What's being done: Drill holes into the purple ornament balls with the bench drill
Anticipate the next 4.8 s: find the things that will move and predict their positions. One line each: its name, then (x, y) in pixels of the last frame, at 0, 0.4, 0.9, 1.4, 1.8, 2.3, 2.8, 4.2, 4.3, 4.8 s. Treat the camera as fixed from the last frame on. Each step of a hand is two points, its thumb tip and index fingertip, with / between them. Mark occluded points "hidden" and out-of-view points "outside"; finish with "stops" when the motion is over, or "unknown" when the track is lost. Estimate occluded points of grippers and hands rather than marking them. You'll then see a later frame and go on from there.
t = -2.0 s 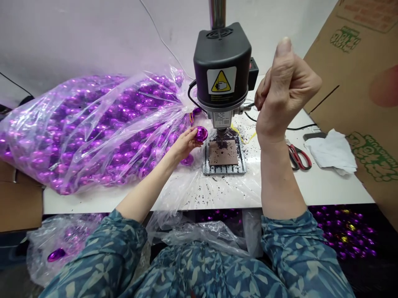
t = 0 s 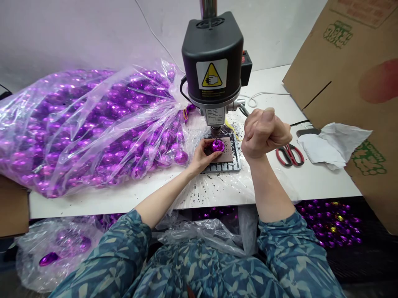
drill press feed lever: (244, 111) (244, 103) (241, 102) (243, 102) (244, 101) (240, 102) (239, 102) (248, 98) (248, 101) (238, 107)
purple ornament ball: (218, 146) (217, 146) (208, 216) hidden hidden hidden hidden hidden hidden hidden
left hand: (223, 152)/(214, 142) (222, 151)/(213, 142) (217, 225)/(219, 214) (171, 156)/(161, 148) (161, 153)/(164, 151) (195, 148)/(195, 144) (176, 153)/(175, 156) (184, 156)/(184, 153) stops
right hand: (265, 113)/(251, 139) (280, 52)/(254, 109) (301, 27)/(258, 91) (280, 38)/(254, 98) (282, 39)/(256, 100) (282, 41)/(255, 99) (283, 38)/(257, 100) (297, 35)/(279, 93) (296, 31)/(273, 87) (275, 27)/(260, 99)

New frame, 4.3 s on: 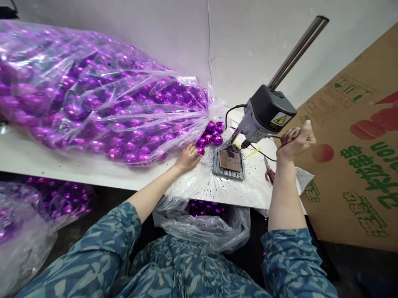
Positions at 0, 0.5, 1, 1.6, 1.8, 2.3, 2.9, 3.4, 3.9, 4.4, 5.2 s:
drill press feed lever: (275, 137) (279, 139) (288, 140) (286, 138) (284, 137) (282, 138) stops
purple ornament ball: hidden hidden hidden hidden hidden (208, 146) (214, 146) (220, 156) (226, 153) (229, 154) (230, 156)
left hand: (200, 156)/(199, 154) (200, 155)/(200, 154) (198, 152)/(196, 154) (208, 143)/(211, 136) (207, 146)/(211, 139) (211, 152)/(210, 143) (212, 138)/(213, 139) (222, 149)/(222, 155) (229, 154)/(223, 147) (231, 158)/(227, 149) (232, 162)/(229, 152)
right hand: (310, 119)/(293, 137) (313, 119)/(289, 140) (311, 123)/(286, 143) (308, 128)/(283, 147) (308, 128)/(284, 147) (309, 127)/(287, 147) (309, 127)/(286, 147) (310, 129)/(285, 147) (309, 132)/(285, 146) (305, 131)/(284, 146) (306, 122)/(287, 140)

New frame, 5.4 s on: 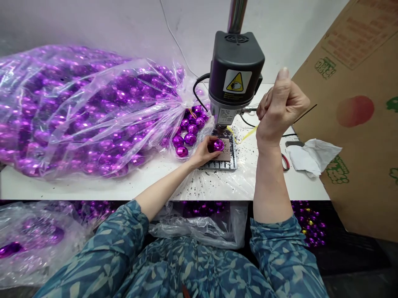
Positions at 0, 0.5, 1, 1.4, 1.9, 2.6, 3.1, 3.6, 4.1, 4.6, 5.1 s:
purple ornament ball: (190, 139) (190, 139) (190, 139) (190, 139) (190, 139) (190, 139) (193, 136) (210, 143) (217, 145) stops
left hand: (221, 153)/(217, 140) (222, 153)/(217, 140) (222, 153)/(217, 140) (222, 153)/(217, 140) (221, 152)/(216, 140) (199, 168)/(208, 165) (190, 130)/(195, 127) (212, 144)/(207, 137) (219, 151)/(217, 139) stops
right hand: (285, 69)/(265, 109) (286, 86)/(263, 124) (279, 106)/(261, 134) (269, 119)/(256, 141) (291, 68)/(264, 111) (289, 47)/(266, 96) (294, 43)/(270, 98) (295, 56)/(267, 99) (296, 59)/(267, 100) (286, 85)/(263, 122) (275, 113)/(257, 138)

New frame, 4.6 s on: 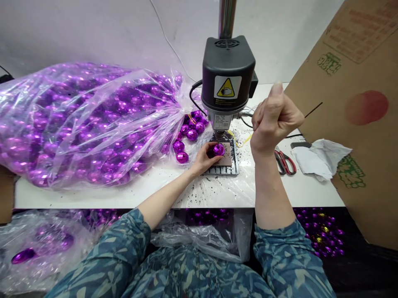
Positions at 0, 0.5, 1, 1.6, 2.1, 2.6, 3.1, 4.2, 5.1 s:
purple ornament ball: (219, 150) (219, 150) (219, 150) (210, 219) hidden hidden hidden hidden hidden
purple ornament ball: (182, 156) (182, 156) (182, 156) (182, 156) (184, 150) (200, 154) (202, 155) (218, 150) (218, 150)
left hand: (222, 157)/(217, 144) (222, 157)/(217, 144) (222, 157)/(217, 144) (210, 230)/(218, 218) (190, 154)/(189, 146) (194, 144)/(207, 152) (207, 154)/(205, 153) (221, 158)/(217, 144) (222, 157)/(218, 144)
right hand: (279, 86)/(259, 126) (271, 117)/(255, 143) (279, 92)/(257, 129) (279, 48)/(264, 97) (281, 42)/(261, 97) (286, 52)/(260, 100) (282, 55)/(261, 103) (287, 60)/(264, 105) (273, 106)/(257, 135)

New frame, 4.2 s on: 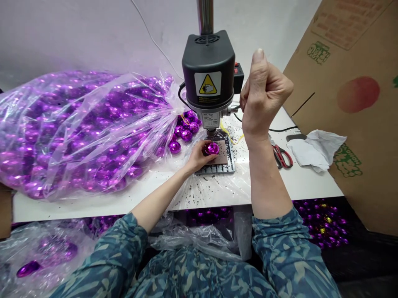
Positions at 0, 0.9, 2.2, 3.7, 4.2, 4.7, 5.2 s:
purple ornament ball: (213, 149) (213, 149) (201, 223) hidden hidden hidden hidden
purple ornament ball: (175, 147) (175, 147) (175, 147) (210, 148) (213, 148) stops
left hand: (217, 156)/(212, 143) (218, 156)/(213, 142) (198, 183)/(202, 177) (213, 154)/(210, 142) (218, 155)/(211, 143) stops
right hand: (260, 49)/(248, 98) (255, 99)/(245, 130) (260, 22)/(249, 88) (258, 46)/(247, 94) (260, 53)/(249, 100) (259, 96)/(246, 129) (252, 118)/(246, 140)

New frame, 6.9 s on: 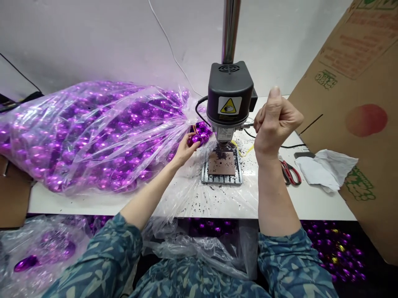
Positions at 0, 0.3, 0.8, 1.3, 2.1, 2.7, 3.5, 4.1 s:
purple ornament ball: (196, 140) (212, 161) (219, 157) (223, 159) (222, 158) (219, 218) hidden hidden
purple ornament ball: (204, 137) (204, 137) (204, 137) (204, 137) (204, 137) (204, 137) (208, 151) (212, 161)
left hand: (200, 143)/(198, 135) (212, 159)/(211, 152) (220, 161)/(215, 152) (223, 167)/(219, 155) (224, 167)/(219, 155) (220, 228)/(226, 213) unknown
right hand: (277, 86)/(259, 126) (278, 92)/(260, 125) (282, 96)/(262, 125) (280, 103)/(261, 133) (266, 140)/(255, 158) (274, 77)/(262, 119) (278, 82)/(262, 121) (278, 90)/(261, 125)

